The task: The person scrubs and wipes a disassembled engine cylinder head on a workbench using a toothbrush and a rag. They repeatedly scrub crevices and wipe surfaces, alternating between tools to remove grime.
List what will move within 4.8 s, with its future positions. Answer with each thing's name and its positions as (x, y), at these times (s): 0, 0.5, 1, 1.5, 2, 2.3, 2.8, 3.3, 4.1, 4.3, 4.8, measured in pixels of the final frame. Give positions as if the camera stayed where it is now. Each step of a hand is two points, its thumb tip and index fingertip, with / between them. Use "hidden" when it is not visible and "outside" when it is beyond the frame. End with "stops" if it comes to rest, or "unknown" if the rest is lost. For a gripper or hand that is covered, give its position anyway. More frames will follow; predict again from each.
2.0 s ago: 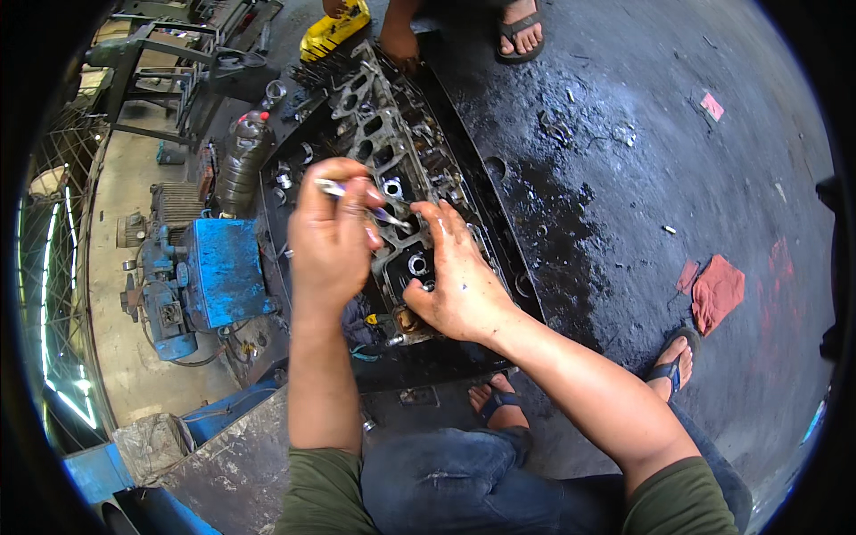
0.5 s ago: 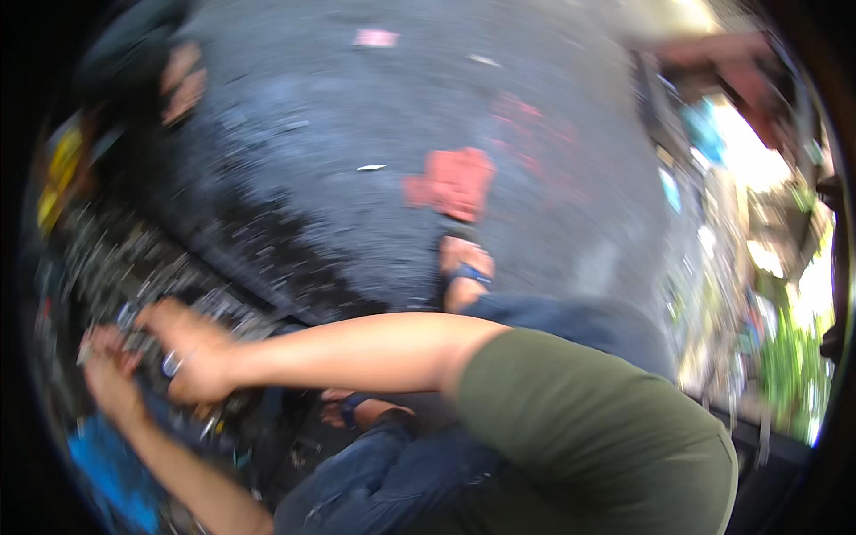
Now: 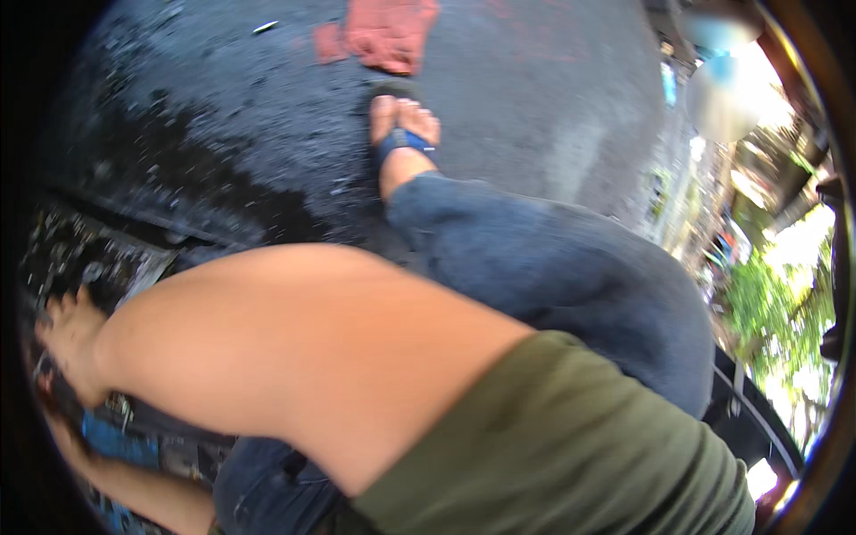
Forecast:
white and purple toothbrush: hidden hidden hidden hidden hidden (40, 349) (114, 459) (180, 407) (177, 379) (175, 386) (148, 433)
dark oily rag: hidden hidden (176, 321) (176, 321) (176, 321) (176, 321) (176, 321) (171, 351) (168, 402) hidden hidden
right hand: (92, 391)/(55, 327) (98, 378)/(56, 316) (91, 361)/(46, 303) (92, 367)/(49, 311) (94, 372)/(48, 312) (92, 368)/(49, 310) (85, 347)/(65, 279) (233, 290)/(213, 266) (183, 369)/(172, 387) (69, 422)/(61, 413) unknown

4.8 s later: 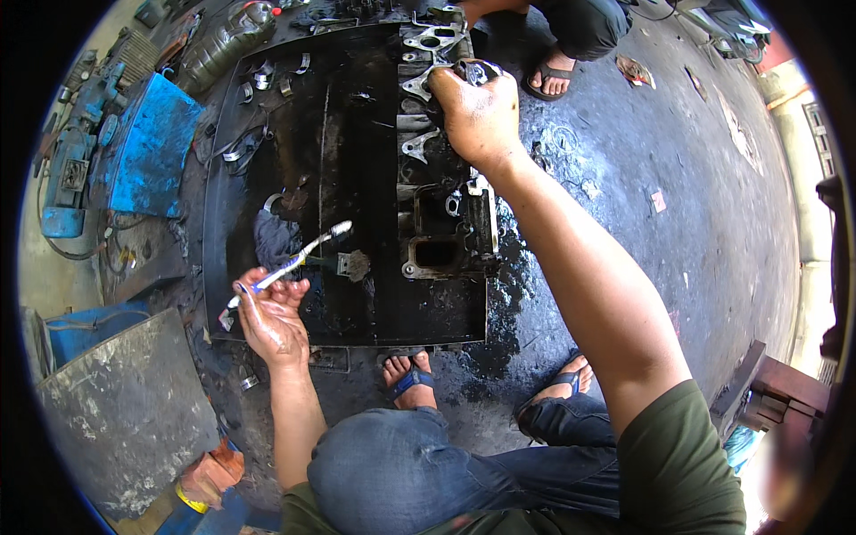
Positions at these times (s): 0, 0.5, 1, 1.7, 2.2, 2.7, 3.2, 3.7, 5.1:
white and purple toothbrush: (289, 265) (441, 143) (469, 119) (457, 135) (444, 141) (461, 123) (437, 118) (419, 125) (458, 125)
dark oily rag: (475, 75) (518, 177) (490, 186) stops
left hand: (232, 285)/(259, 270) (441, 132)/(443, 135) (483, 68)/(479, 100) (473, 99)/(464, 113) (456, 109)/(450, 107) (474, 93)/(477, 90) (448, 92)/(456, 84) (436, 103)/(437, 87) (465, 92)/(470, 110)
right hand: (438, 79)/(445, 94) (485, 173)/(506, 171) (434, 199)/(469, 159) stops

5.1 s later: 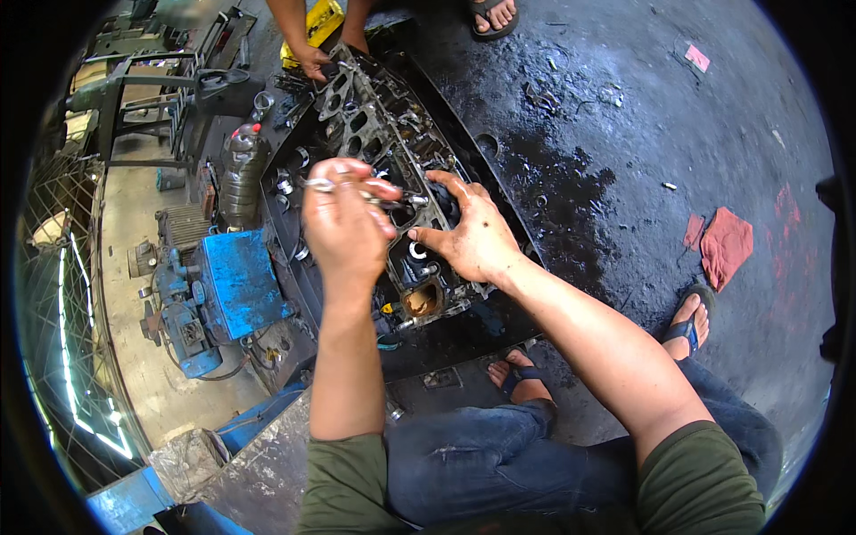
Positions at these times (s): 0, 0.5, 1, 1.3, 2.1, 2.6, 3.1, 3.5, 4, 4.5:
white and purple toothbrush: (361, 193) (353, 193) (381, 189) (366, 188) (279, 213) (372, 207) (385, 185) (385, 194) (379, 188) (381, 174)
dark oily rag: (445, 203) (447, 202) (446, 203) (449, 202) (475, 213) (461, 215) (442, 206) (438, 203) stops
left hand: (341, 166)/(364, 169) (333, 174)/(360, 173) (372, 166)/(371, 165) (362, 164)/(371, 172) (218, 232)/(255, 218) (369, 202)/(370, 200) (379, 156)/(372, 165) (394, 182)/(380, 193) (385, 166)/(378, 179) (376, 149)/(377, 170)
right hand: (417, 237)/(434, 176) (416, 237)/(433, 175) (416, 236)/(435, 177) (420, 238)/(437, 176) (447, 262)/(455, 185) (433, 252)/(442, 184) (417, 244)/(432, 179) stops

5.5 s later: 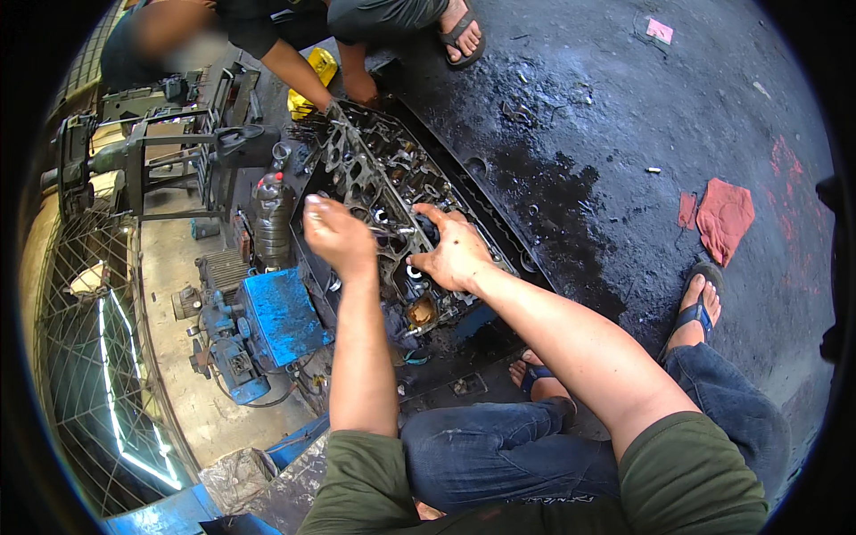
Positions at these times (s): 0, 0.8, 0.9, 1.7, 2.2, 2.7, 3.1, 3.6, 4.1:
white and purple toothbrush: (366, 226) (362, 226) (366, 224) (318, 294) (427, 338) (433, 319) (439, 314) (449, 308) (455, 302)
dark oily rag: (428, 229) (428, 228) (428, 228) (556, 308) (504, 308) (479, 356) (421, 235) (417, 200) (424, 213)
left hand: (320, 197)/(343, 215) (290, 203)/(330, 212) (291, 203)/(332, 214) (274, 326)/(304, 307) (398, 353)/(417, 347) (404, 334)/(421, 327) (412, 327)/(430, 320) (424, 323)/(439, 316) (430, 317)/(444, 310)
right hand: (414, 263)/(421, 208) (415, 261)/(423, 207) (415, 260)/(423, 206) (562, 330)/(555, 305) (523, 320)/(497, 311) (508, 349)/(465, 341) (431, 245)/(416, 223) (392, 202)/(392, 181) (430, 224)/(411, 203)

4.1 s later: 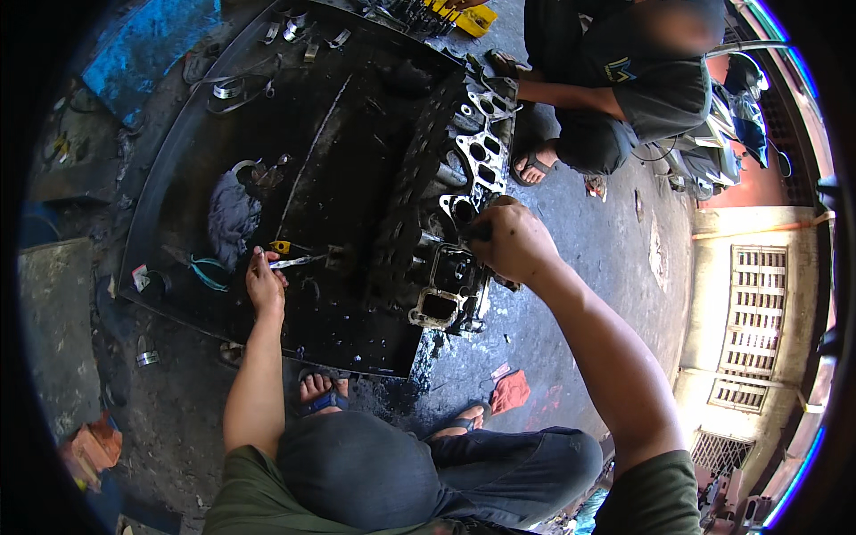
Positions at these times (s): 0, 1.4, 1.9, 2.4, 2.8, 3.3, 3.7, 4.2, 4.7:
white and purple toothbrush: (293, 261) (305, 257) (304, 261) (292, 286) (396, 259) (441, 221) (437, 227) (437, 216) (433, 230)
dark oily rag: (481, 235) (512, 275) (545, 288) (524, 258) (473, 193) (462, 165) (455, 164) stops
left hand: (255, 246)/(272, 254) (271, 245)/(286, 253) (268, 248)/(284, 257) (272, 297)/(278, 285) (374, 252)/(361, 242) (443, 218)/(441, 193) (444, 216)/(445, 191) (440, 219)/(435, 192) (433, 234)/(425, 213)
right hand: (476, 246)/(480, 216) (472, 279)/(467, 259) (506, 283)/(476, 243) (517, 241)/(523, 229) (479, 172)/(477, 170) (466, 174)/(458, 157) (461, 171)/(456, 156) stops

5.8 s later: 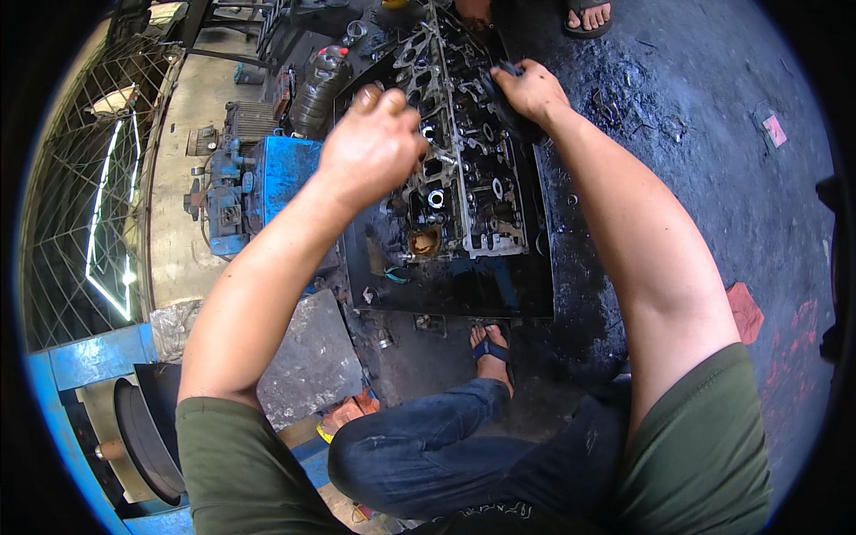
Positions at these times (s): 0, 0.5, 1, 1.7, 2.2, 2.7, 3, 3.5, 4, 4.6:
white and purple toothbrush: hidden (394, 216) (420, 262) (420, 238) (416, 220) (415, 213) (427, 225) (415, 239) (372, 238) (426, 279)
dark oily rag: (512, 94) (529, 116) (533, 109) (450, 127) (455, 148) (458, 148) (459, 148) (469, 146) (478, 146) (488, 149)
left hand: (413, 161)/(405, 148) (376, 217)/(356, 219) (396, 285)/(399, 273) (410, 237)/(396, 225) (409, 214)/(392, 202) (413, 185)/(387, 193) (413, 198)/(390, 204) (400, 222)/(382, 237) (365, 235)/(355, 255) (417, 278)/(416, 284)
right hand: (492, 71)/(517, 69) (521, 114)/(540, 102) (505, 97)/(528, 84) (448, 152)/(441, 116) (460, 164)/(444, 147) (460, 165)/(448, 150) (456, 167)/(448, 150) (461, 168)/(455, 149) (465, 167)/(460, 151) (471, 163)/(470, 150)

